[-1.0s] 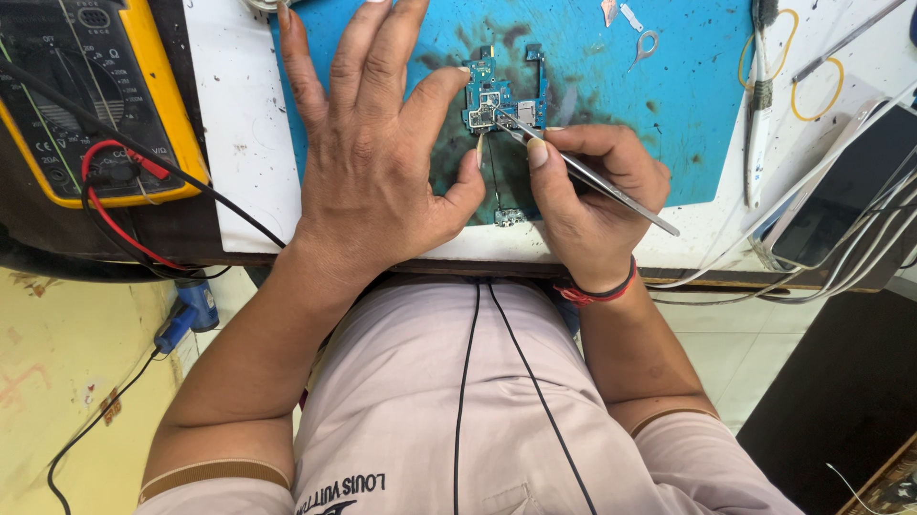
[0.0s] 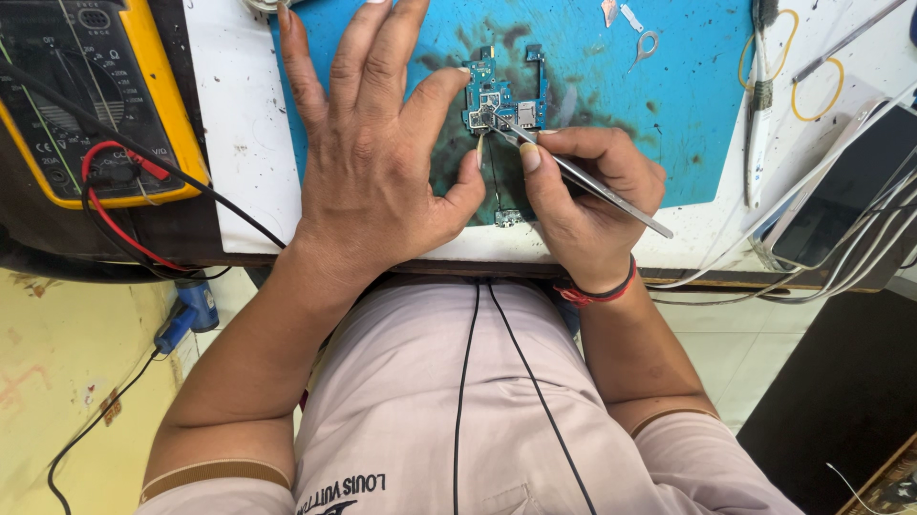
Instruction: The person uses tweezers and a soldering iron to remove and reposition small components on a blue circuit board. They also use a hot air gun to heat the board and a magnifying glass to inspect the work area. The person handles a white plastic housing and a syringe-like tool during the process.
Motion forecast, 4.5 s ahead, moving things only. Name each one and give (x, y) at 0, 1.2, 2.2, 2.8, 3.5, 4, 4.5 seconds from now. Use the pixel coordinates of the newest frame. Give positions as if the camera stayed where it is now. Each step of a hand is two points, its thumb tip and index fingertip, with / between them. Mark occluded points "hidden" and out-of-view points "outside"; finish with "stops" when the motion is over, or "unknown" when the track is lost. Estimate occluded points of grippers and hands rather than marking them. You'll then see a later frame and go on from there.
metal tweezers: (582, 176) (595, 169) (618, 152) (620, 143) (624, 142) (630, 147) (93, 272)
blue circuit board: (502, 109) (502, 106) (508, 131) stops
left hand: (477, 159)/(455, 87) (472, 157)/(454, 83) outside/(52, 205) outside outside outside outside
right hand: (532, 147)/(549, 138) (552, 140)/(566, 132) (579, 124)/(589, 110) (585, 118)/(591, 99) (600, 126)/(589, 89) (595, 134)/(609, 99) (179, 293)/(69, 300)

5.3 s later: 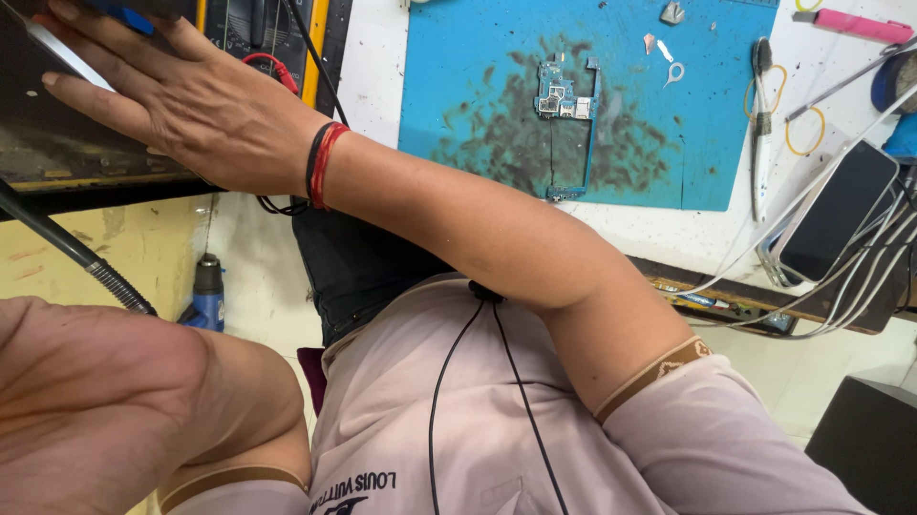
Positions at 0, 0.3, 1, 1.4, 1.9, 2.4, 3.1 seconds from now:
metal tweezers: (83, 69) (38, 108) (60, 95) (547, 247) (667, 172) (624, 158) (626, 162)
black and yellow hot air gun: hidden hidden hidden (341, 129) (439, 22) (549, 22) (538, 30)
left hand: (80, 337)/(93, 324) (87, 340)/(92, 331) (101, 307)/(78, 304) (365, 212)/(343, 164) (561, 45)/(515, 85) outside (557, 1)/outside
right hand: (167, 102)/(56, 64) (126, 132)/(17, 104) (149, 154)/(65, 109) (520, 265)/(513, 245) (684, 171)/(668, 142) (605, 155)/(619, 136) (598, 156)/(617, 132)

